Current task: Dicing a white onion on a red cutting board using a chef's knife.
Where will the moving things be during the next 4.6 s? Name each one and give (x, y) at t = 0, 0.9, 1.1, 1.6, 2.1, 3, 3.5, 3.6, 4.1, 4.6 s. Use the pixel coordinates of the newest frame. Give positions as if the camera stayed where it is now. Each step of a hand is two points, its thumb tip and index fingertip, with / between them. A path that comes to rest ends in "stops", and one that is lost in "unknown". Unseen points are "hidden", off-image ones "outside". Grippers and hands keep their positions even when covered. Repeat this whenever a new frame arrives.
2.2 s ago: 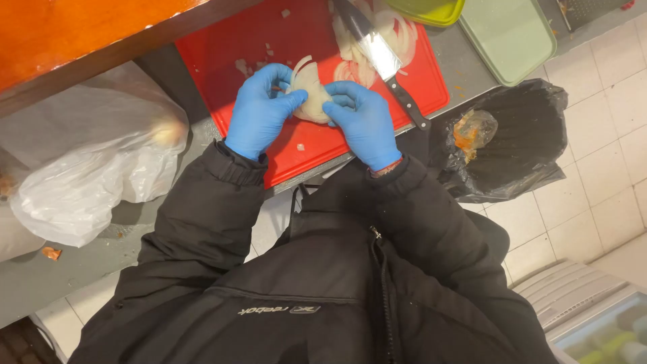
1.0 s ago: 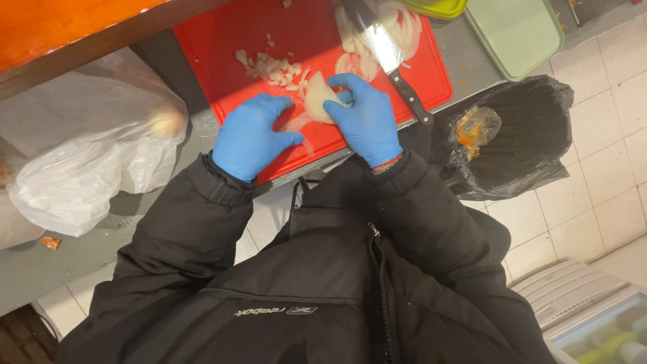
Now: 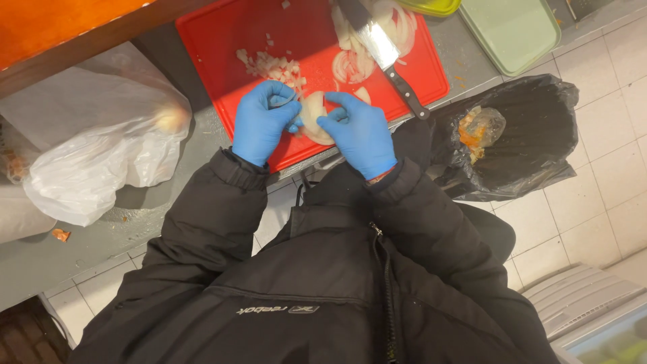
black-handled chef's knife: (381, 51) (358, 79) (345, 96) (315, 88) (309, 93) (303, 88) (304, 91) (298, 83) (305, 97) (409, 88)
sliced white onion wedge: (316, 116) (327, 101) (324, 98) (317, 99) (319, 103) (315, 106) (315, 107) (316, 109) (312, 112) hidden
left hand: (295, 105)/(293, 99) (329, 126)/(326, 107) (329, 130)/(324, 106) (323, 123)/(322, 99) (322, 121)/(318, 108) (319, 120)/(316, 107) (318, 113)/(312, 108) (315, 119)/(312, 106) (316, 117)/(313, 108) (327, 128)/(368, 104)
right hand: (322, 120)/(329, 97) (375, 125)/(388, 105) (366, 129)/(375, 107) (366, 143)/(345, 102) (350, 144)/(341, 98) (331, 138)/(326, 100) (338, 142)/(329, 105) (323, 127)/(321, 87) (324, 144)/(320, 107) (406, 135)/(422, 88)

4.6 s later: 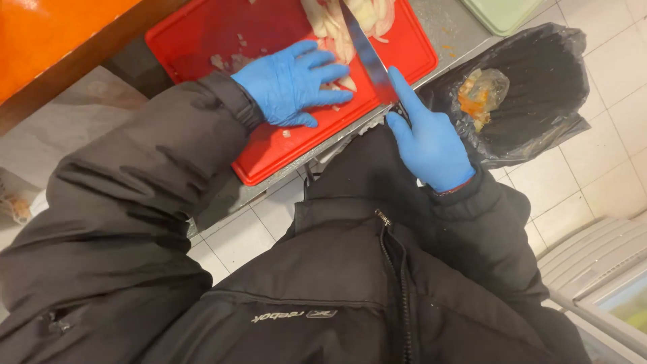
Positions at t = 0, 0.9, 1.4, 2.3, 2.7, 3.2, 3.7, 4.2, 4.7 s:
black-handled chef's knife: (376, 71) (276, 98) (283, 79) (275, 80) (270, 87) (299, 89) (286, 128) (317, 116) (293, 77)
chunk of onion slices: (334, 69) (277, 108) (278, 101) (281, 98) (273, 100) hidden hidden hidden hidden
pile of diced onion: (219, 80) (219, 80) (219, 80) (219, 80) (219, 80) (261, 93) (237, 99) (247, 105) (270, 85)
left hand: (311, 125)/(347, 93) (282, 128)/(266, 91) (282, 125)/(266, 86) (280, 107)/(276, 96) (282, 107)/(274, 102) (235, 70)/(224, 52) (152, 72)/(154, 53) (239, 85)/(235, 48) (274, 77)/(258, 26)
right hand: (389, 119)/(397, 68) (309, 143)/(294, 99) (310, 120)/(298, 73) (296, 122)/(290, 76) (304, 146)/(288, 101) (313, 142)/(309, 93) (329, 157)/(323, 132) (360, 158)/(344, 114) (313, 114)/(298, 66)

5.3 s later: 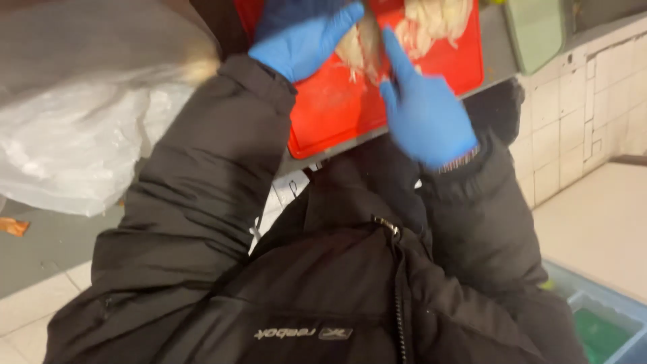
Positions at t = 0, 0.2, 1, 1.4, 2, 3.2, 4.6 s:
black-handled chef's knife: (374, 42) (367, 39) (313, 125) (434, 105) (522, 74) (499, 74) (320, 94)
pile of diced onion: (359, 49) (351, 53) (356, 88) (373, 80) (333, 63) stops
small white onion piece: hidden hidden hidden hidden hidden (333, 128) (315, 113)
left hand: (355, 13)/(363, 56) (362, 19)/(362, 45) (256, 47)/(267, 32) (364, 125)/(324, 54) (400, 11)/outside (327, 141)/(320, 119) (313, 122)/(313, 117)
right hand: (384, 86)/(391, 27) (372, 82)/(384, 25) (329, 174)/(339, 126) (414, 164)/(442, 115) (485, 125)/(534, 78) (476, 119)/(500, 79) (340, 146)/(337, 99)

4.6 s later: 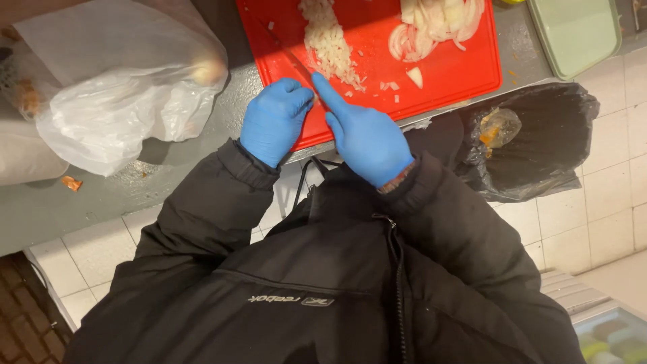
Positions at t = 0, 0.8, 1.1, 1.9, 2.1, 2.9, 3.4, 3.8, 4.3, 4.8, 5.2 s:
black-handled chef's knife: (307, 77) (318, 75) (341, 132) (353, 102) (353, 103) (350, 99) (329, 89) (327, 71) (326, 77) (325, 77) (319, 75)
small white onion piece: (311, 98) (315, 97) (336, 104) hidden hidden hidden hidden hidden hidden hidden hidden
white onion strip: hidden hidden hidden (420, 32) (403, 23) (311, 93) (321, 90) (314, 90) stops
left hand: (310, 107)/(310, 101) (306, 106)/(304, 97) (288, 104)/(288, 97) (405, 18)/(430, 15) (389, 25)/(395, 15) (313, 107)/(311, 79) (324, 98)/(319, 84) (320, 101)/(314, 83) (321, 105)/(313, 87) (317, 103)/(311, 93) (317, 97)/(308, 91)
right hand: (331, 125)/(323, 80) (336, 123)/(332, 70) (365, 177)/(360, 135) (362, 134)/(358, 97) (363, 133)/(357, 97) (367, 145)/(364, 100) (358, 139)/(350, 99) (351, 132)/(348, 84) (346, 128)/(343, 80) (345, 131)/(344, 83) (339, 126)/(337, 78)

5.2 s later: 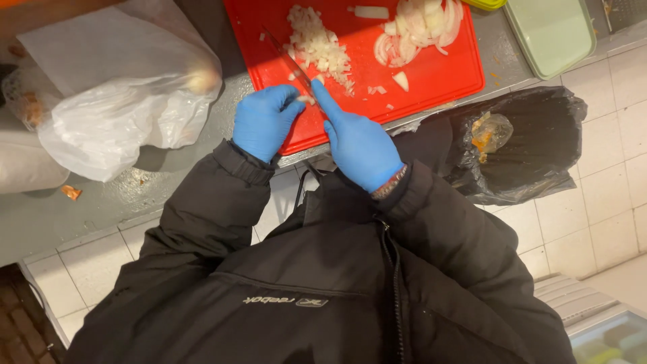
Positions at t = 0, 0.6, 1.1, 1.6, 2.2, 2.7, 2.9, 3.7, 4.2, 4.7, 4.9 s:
black-handled chef's knife: (305, 80) (311, 90) (315, 105) (318, 103) (298, 94) (333, 119) (325, 114) (414, 60) (404, 43) (403, 32) (395, 52)
pile of diced onion: (318, 44) (318, 44) (318, 44) (318, 44) (318, 44) (328, 72) (322, 73) (321, 64) stops
rectangular white onion strip: (371, 12) (371, 12) (371, 12) (371, 12) (371, 12) (371, 12) (371, 12) (371, 12) (356, 30) (342, 47) (264, 122)
left hand: (305, 102)/(297, 96) (299, 98)/(295, 91) (300, 104)/(293, 89) (301, 102)/(293, 89) (299, 102)/(292, 97) (258, 45)/(259, 32) (274, 65)/(268, 37) (326, 47)/(327, 15) (361, 28)/(354, 16) (344, 54)/(325, 45) (272, 124)/(255, 119)
right hand: (327, 128)/(323, 82) (333, 139)/(329, 90) (337, 149)/(333, 104) (337, 148)/(330, 107) (333, 144)/(316, 99) (363, 151)/(353, 115) (349, 146)/(333, 116) (404, 103)/(428, 60) (402, 93)/(421, 48) (401, 90)/(420, 44) (394, 101)/(410, 56)

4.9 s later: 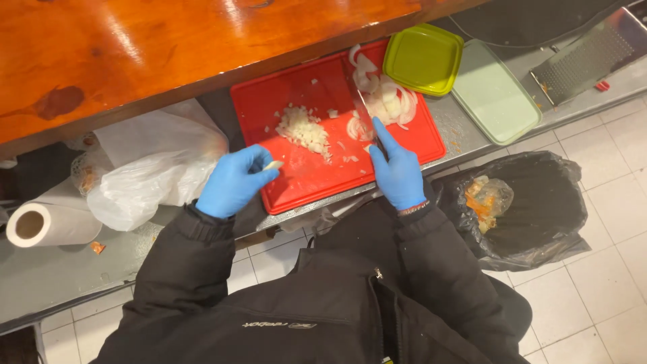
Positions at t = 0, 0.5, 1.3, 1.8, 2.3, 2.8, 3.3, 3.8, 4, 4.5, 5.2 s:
black-handled chef's knife: (366, 116) (313, 158) (318, 150) (311, 143) (298, 129) (301, 136) (305, 154) (291, 141) (319, 134) (398, 150) (328, 100)
pile of diced onion: (303, 130) (303, 130) (303, 130) (303, 130) (303, 130) (303, 130) (303, 130) (303, 130) (303, 130) (303, 130) (303, 86)
rectangular white onion strip: (273, 166) (296, 171) (315, 151) (314, 150) (309, 147) (309, 154) (308, 158) (305, 155) (303, 153) hidden hidden
left hand: (279, 168)/(267, 166) (302, 176)/(297, 161) (314, 157)/(313, 153) (311, 154)/(311, 150) (310, 155)/(308, 153) (307, 158)/(306, 157) (303, 161)/(304, 158) (299, 163)/(295, 157) (299, 167)/(295, 158) (350, 189)/(368, 178) (274, 91)/(269, 63)
right hand: (371, 149)/(378, 118) (327, 182)/(323, 154) (339, 190)/(332, 155) (324, 177)/(316, 144) (318, 162)/(311, 127) (317, 172)/(311, 139) (318, 186)/(313, 148) (306, 176)/(304, 142) (331, 170)/(330, 133) (404, 194)/(415, 161) (334, 147)/(336, 109)

